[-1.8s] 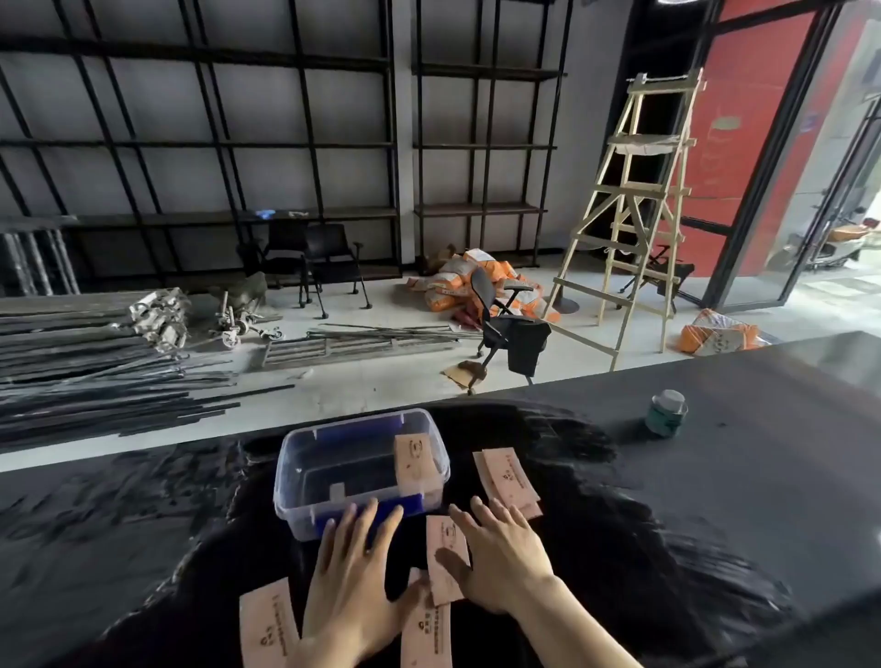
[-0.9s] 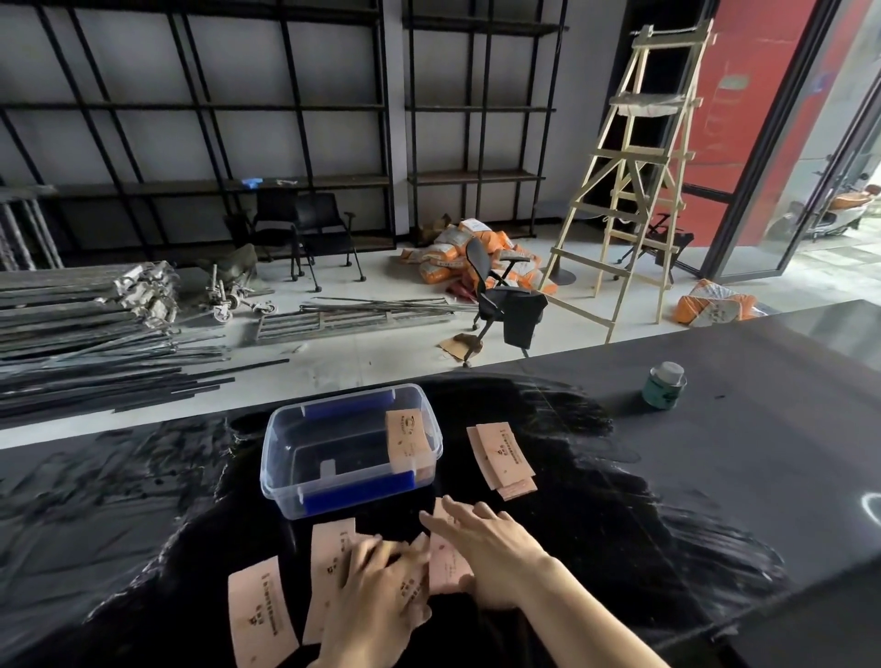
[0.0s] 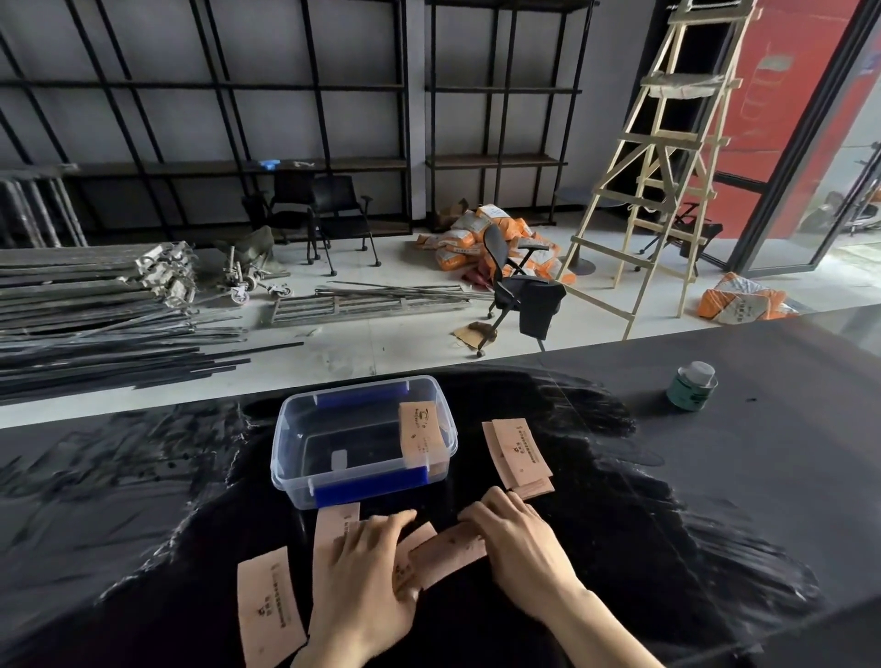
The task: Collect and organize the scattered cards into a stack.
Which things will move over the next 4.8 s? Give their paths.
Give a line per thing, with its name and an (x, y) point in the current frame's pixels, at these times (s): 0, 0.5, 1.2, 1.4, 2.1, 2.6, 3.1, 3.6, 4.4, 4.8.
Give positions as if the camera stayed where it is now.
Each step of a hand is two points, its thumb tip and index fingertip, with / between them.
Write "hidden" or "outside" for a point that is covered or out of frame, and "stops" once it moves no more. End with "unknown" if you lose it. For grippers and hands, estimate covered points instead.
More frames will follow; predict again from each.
stack of tan cards: (446, 554) (414, 530) (417, 552) (417, 553) (440, 534) (429, 543) (417, 545) (422, 534) (337, 580) (364, 556)
tan printed card: (329, 597) (329, 597) (329, 597) (329, 597) (329, 597) (329, 597) (347, 573) hidden hidden hidden
left hand: (424, 579)/(415, 503) (380, 527)/(406, 498) (328, 559)/(309, 523) (351, 547)/(338, 518) (404, 558)/(442, 509) (392, 571)/(410, 508) (355, 582)/(353, 538) (408, 528)/(423, 506) (280, 598)/(267, 551) (357, 566)/(361, 519)
right hand: (488, 543)/(457, 514) (450, 530)/(442, 482) (456, 551)/(435, 528) (457, 546)/(436, 534) (466, 538)/(444, 492) (454, 539)/(436, 514) (445, 538)/(430, 525) (432, 542)/(417, 498) (371, 559)/(357, 549) (373, 565)/(360, 532)

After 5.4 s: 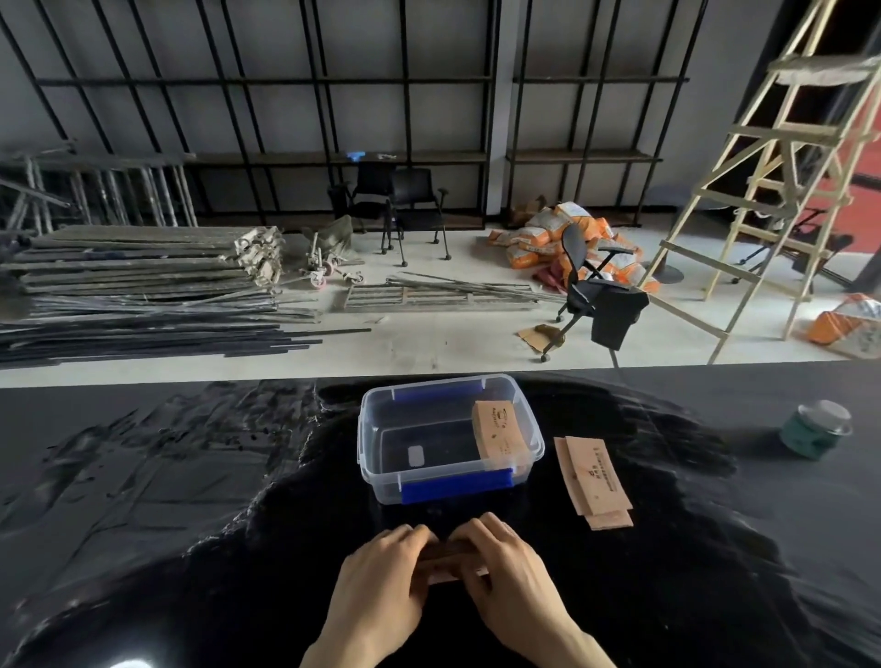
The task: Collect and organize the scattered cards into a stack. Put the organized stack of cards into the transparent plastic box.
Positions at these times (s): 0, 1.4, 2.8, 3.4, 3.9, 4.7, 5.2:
stack of tan cards: (449, 558) (591, 478) hidden hidden hidden (443, 546) (438, 541)
left hand: (431, 566)/(445, 539) (595, 475)/(557, 473) unknown
right hand: (462, 567)/(448, 541) (611, 465)/(619, 458) unknown

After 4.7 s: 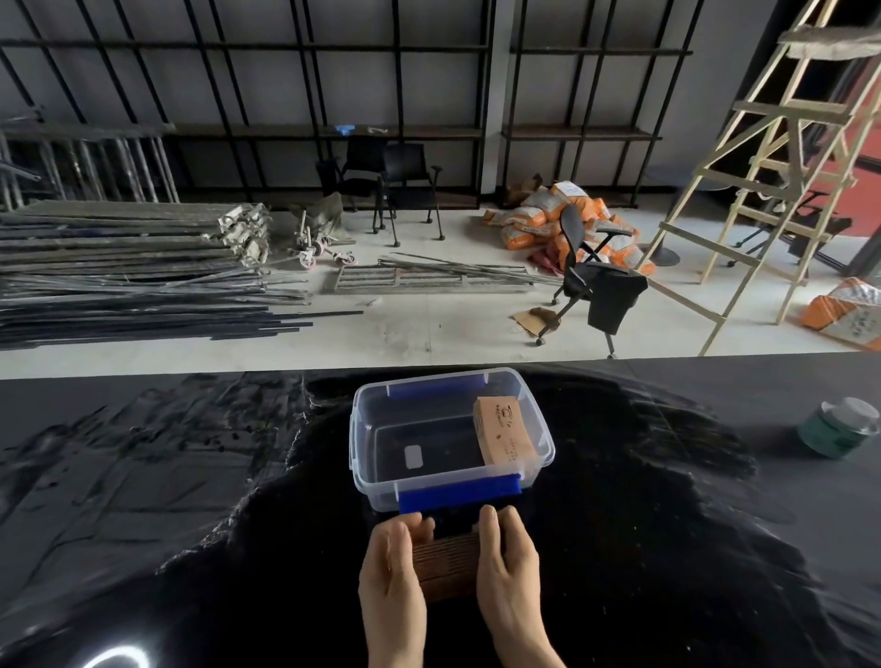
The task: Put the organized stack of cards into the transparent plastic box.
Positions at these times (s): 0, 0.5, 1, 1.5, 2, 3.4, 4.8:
stack of tan cards: (446, 565) (440, 558) (446, 563) (449, 542) (440, 504) (443, 458) (472, 481)
left hand: (404, 520)/(425, 519) (384, 527)/(408, 517) (428, 527)/(431, 517) (465, 566)/(451, 515) (444, 507)/(432, 499) (446, 447)/(432, 458) (476, 472)/(457, 471)
right hand: (484, 510)/(474, 537) (479, 512)/(471, 534) (479, 518)/(474, 544) (474, 514)/(489, 498) (453, 517)/(466, 470) (585, 493)/(596, 461) (568, 511)/(596, 466)

